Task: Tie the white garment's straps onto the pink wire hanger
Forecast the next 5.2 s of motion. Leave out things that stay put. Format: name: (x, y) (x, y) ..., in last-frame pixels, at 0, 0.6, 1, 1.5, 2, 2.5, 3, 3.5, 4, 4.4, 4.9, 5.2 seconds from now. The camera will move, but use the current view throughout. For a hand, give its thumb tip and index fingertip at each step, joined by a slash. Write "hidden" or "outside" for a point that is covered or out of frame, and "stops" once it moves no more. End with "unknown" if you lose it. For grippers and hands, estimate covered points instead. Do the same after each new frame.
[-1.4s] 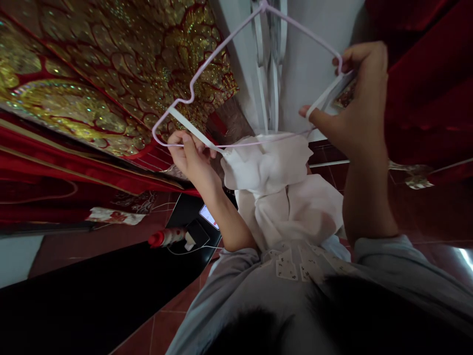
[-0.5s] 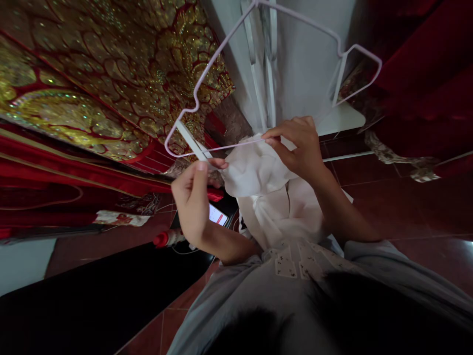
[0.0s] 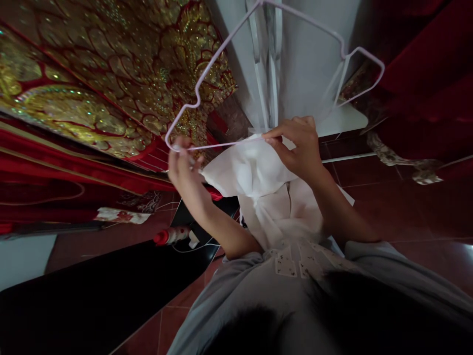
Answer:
pink wire hanger: (272, 81) (261, 81) (263, 81) (265, 81) (271, 78) (273, 78) (276, 76) (276, 77) (273, 77) (281, 73) (283, 72) (279, 75)
white garment with straps: (269, 187) (279, 187) (278, 187) (279, 187) (282, 182) (282, 187) (278, 187) (277, 186) (281, 187) (289, 182) (288, 184) (282, 187)
left hand: (179, 141)/(182, 138) (185, 125)/(203, 147) (187, 124)/(204, 149) (194, 129)/(204, 147) (196, 132)/(205, 146) (195, 132)/(210, 138) (169, 154)/(157, 139) (192, 105)/(202, 123) (212, 130)/(213, 129) (218, 135)/(219, 137) (220, 135)/(218, 138) (216, 133)/(214, 136)
right hand: (265, 139)/(262, 143) (308, 111)/(303, 94) (326, 91)/(315, 94) (327, 102)/(323, 87) (374, 53)/(372, 27) (280, 150)/(282, 119) (283, 147)/(284, 119) (288, 145)/(291, 120) (285, 146)/(284, 125) (391, 75)/(408, 49) unknown

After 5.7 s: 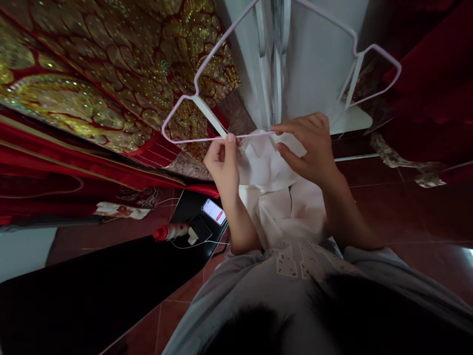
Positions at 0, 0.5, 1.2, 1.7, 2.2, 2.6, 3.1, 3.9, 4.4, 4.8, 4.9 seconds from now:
pink wire hanger: (279, 71) (281, 73) (271, 72) (265, 71) (271, 70) (270, 71) (273, 71) (280, 72) (279, 71) (268, 71) (267, 73)
left hand: (231, 132)/(236, 148) (125, 138)/(143, 111) (224, 117)/(234, 125) (223, 120)/(231, 132) (226, 119)/(232, 132) (228, 135)/(229, 129) (162, 134)/(163, 128) (175, 112)/(176, 112) (206, 129)/(204, 133) (203, 128)/(195, 133) (206, 130)/(197, 133)
right hand: (276, 146)/(268, 132) (282, 144)/(273, 131) (289, 142)/(284, 125) (321, 117)/(311, 107) (437, 83)/(468, 55) (290, 145)/(282, 137) (307, 134)/(286, 131) (287, 155)/(288, 121) (380, 94)/(421, 52) (329, 99)/(354, 67) (343, 86)/(375, 42)

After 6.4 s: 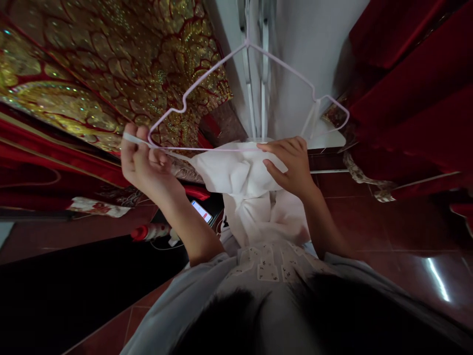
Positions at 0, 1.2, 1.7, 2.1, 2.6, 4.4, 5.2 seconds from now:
pink wire hanger: (249, 106) (233, 105) (228, 101) (225, 104) (228, 102) (268, 101) (251, 102)
white garment with straps: (257, 193) (248, 197) (255, 196) (253, 195) (261, 191) (265, 189) (269, 189)
left hand: (139, 141)/(131, 127) (212, 149)/(213, 149) (207, 146)/(210, 149) (203, 145)/(207, 148) (206, 149)/(209, 152) (200, 118)/(194, 125) (200, 142)/(208, 147)
right hand: (263, 161)/(256, 149) (254, 164)/(246, 149) (305, 143)/(304, 133) (294, 142)/(283, 136) (385, 136)/(434, 108) (311, 147)/(322, 122) (385, 125)/(423, 96)

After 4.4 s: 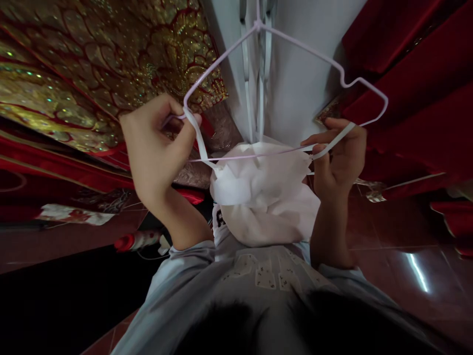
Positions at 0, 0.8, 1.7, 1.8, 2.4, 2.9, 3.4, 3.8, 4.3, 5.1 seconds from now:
pink wire hanger: (269, 101) (252, 100) (258, 104) (260, 101) (260, 100) (241, 102) (233, 101) (242, 99) (248, 99) (270, 100)
white garment with straps: (266, 193) (270, 193) (260, 199) (260, 198) (254, 193) (252, 196) (258, 192) (262, 194) (268, 194) (253, 193)
left hand: (194, 117)/(187, 125) (195, 143)/(204, 149) (205, 147)/(213, 153) (216, 156)/(222, 160) outside/(99, 90) (203, 144)/(202, 143) (202, 141)/(198, 144) (198, 140)/(196, 144) (203, 138)/(198, 145) (130, 163)/(135, 149)
right hand: (313, 149)/(324, 123) (387, 127)/(425, 99) (264, 168)/(259, 156) (265, 166)/(261, 155) (264, 169)/(257, 156) (261, 170)/(252, 159) (296, 148)/(303, 130) (312, 118)/(316, 96) (381, 152)/(394, 129) (299, 145)/(305, 122)

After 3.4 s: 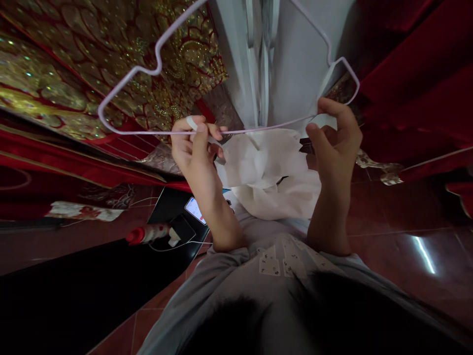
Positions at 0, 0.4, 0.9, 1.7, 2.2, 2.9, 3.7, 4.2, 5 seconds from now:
pink wire hanger: (239, 65) (249, 62) (256, 61) (280, 64) (290, 57) (295, 62) (276, 67) (271, 64) (265, 65)
white garment with straps: (269, 176) (274, 176) (282, 174) (263, 176) (270, 178) (269, 176) (274, 173) (265, 179) (257, 174)
left hand: (206, 117)/(201, 124) (201, 114)/(199, 125) (207, 113)/(201, 124) (130, 149)/(134, 133) (214, 106)/(199, 107) (181, 124)/(170, 120) (167, 122)/(154, 125) (184, 117)/(186, 120) (97, 140)/(94, 117)
right hand: (308, 125)/(316, 104) (332, 83)/(337, 55) (417, 117)/(439, 83) (315, 118)/(322, 90) (311, 118)/(328, 85) (350, 106)/(376, 74) (362, 66)/(402, 12) (263, 143)/(257, 124) (273, 143)/(265, 132)

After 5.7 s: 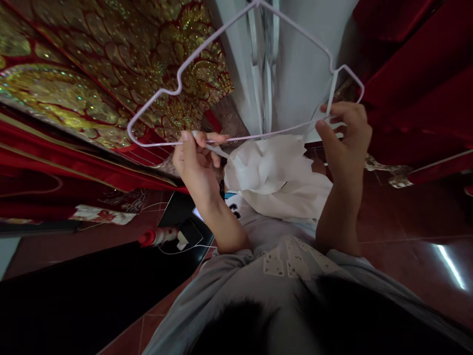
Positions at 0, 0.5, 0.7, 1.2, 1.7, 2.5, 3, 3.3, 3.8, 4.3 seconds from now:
pink wire hanger: (251, 81) (258, 79) (255, 79) (262, 78) (281, 79) (285, 81) (272, 76) (269, 79) (267, 81) (272, 80)
white garment with straps: (275, 177) (277, 169) (285, 171) (277, 180) (267, 176) (274, 177) (286, 170) (276, 176) (269, 180) (266, 179)
left hand: (182, 123)/(203, 147) (172, 123)/(197, 151) (172, 124)/(197, 150) (189, 142)/(189, 132) (171, 144)/(138, 105) (191, 125)/(185, 118) (185, 126)/(179, 138) (187, 126)/(180, 134) (193, 126)/(184, 132) (177, 143)/(191, 161)
right hand: (318, 123)/(320, 111) (347, 82)/(411, 4) (412, 87)/(464, 54) (325, 123)/(324, 104) (320, 124)/(336, 94) (319, 122)/(341, 95) (395, 89)/(424, 59) (323, 102)/(346, 75) (262, 151)/(255, 140) (269, 146)/(261, 138)

